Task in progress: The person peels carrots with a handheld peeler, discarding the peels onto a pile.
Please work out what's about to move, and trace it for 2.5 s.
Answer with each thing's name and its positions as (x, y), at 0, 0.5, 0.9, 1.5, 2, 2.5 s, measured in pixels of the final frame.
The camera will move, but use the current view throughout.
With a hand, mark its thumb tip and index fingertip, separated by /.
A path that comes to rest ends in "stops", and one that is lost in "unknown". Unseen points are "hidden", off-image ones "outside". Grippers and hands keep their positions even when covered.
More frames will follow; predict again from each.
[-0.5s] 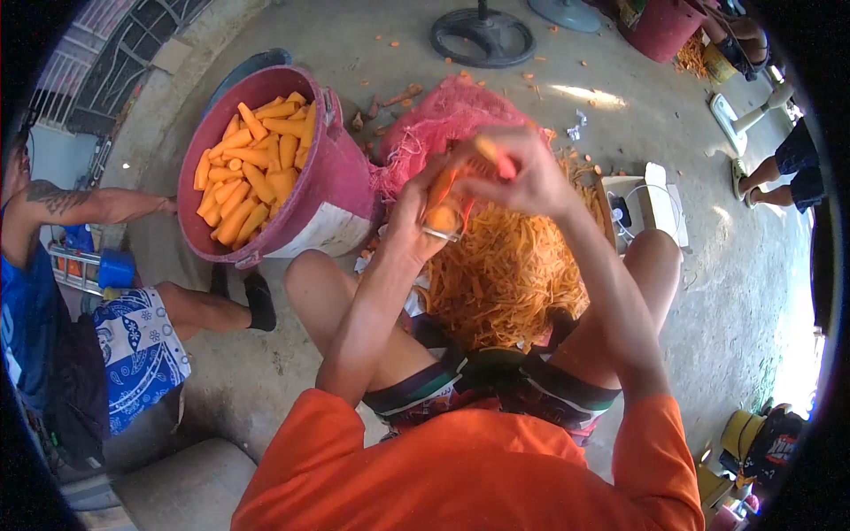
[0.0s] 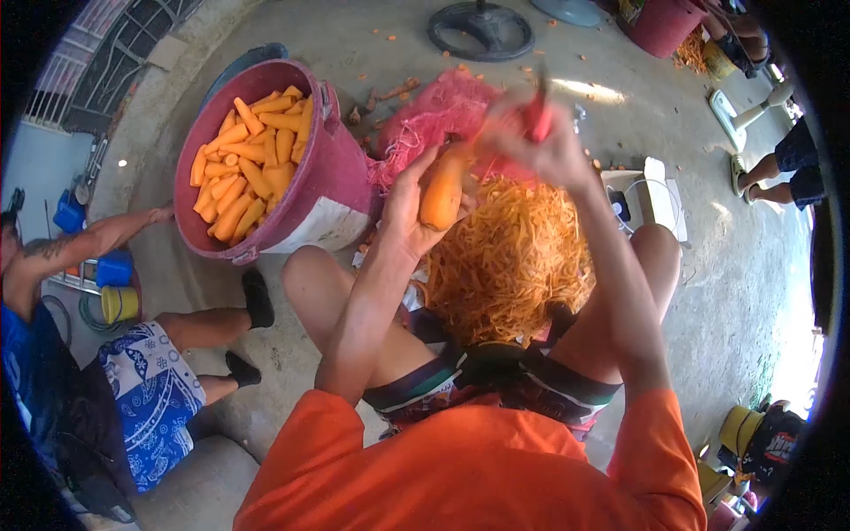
right hand: (489, 145)/(490, 127) (494, 124)/(495, 109) (486, 139)/(483, 119) (492, 138)/(489, 118) (500, 120)/(495, 110) (509, 107)/(511, 97)

